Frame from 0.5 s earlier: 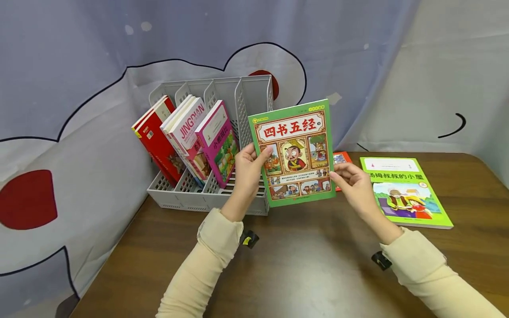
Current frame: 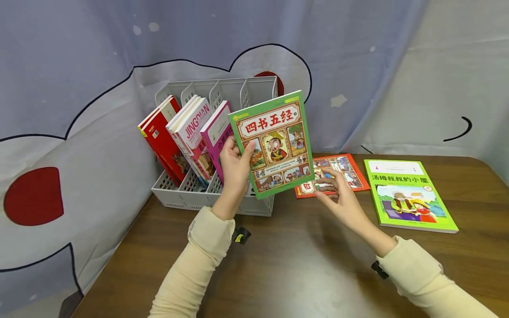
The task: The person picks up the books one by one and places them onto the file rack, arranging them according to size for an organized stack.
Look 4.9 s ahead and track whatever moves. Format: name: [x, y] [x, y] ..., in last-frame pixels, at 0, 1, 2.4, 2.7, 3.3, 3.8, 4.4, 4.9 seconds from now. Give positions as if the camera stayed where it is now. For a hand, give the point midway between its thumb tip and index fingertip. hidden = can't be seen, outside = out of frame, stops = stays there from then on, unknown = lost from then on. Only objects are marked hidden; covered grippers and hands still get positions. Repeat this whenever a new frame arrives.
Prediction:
thin green-bordered book: [274, 146] [240, 95] [247, 118] [253, 120] [252, 133] [252, 138] stops
left hand: [250, 138] [230, 111] [240, 126] [245, 130] [244, 141] [246, 144] [248, 140] [301, 156]
right hand: [315, 180] [318, 186] [313, 192] [314, 193] [313, 197] [314, 200] [319, 191] [340, 175]

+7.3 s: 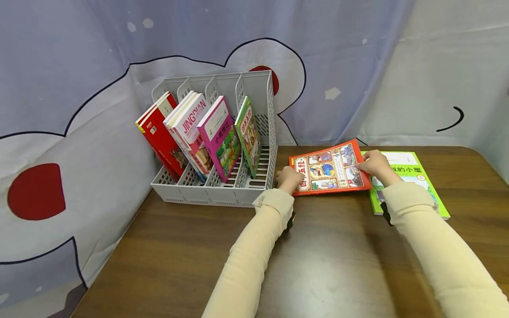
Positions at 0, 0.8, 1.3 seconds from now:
thin orange-red-bordered book: [328, 169] [336, 161] [322, 163]
left hand: [294, 176] [295, 161] [278, 156]
right hand: [354, 166] [367, 160] [358, 170]

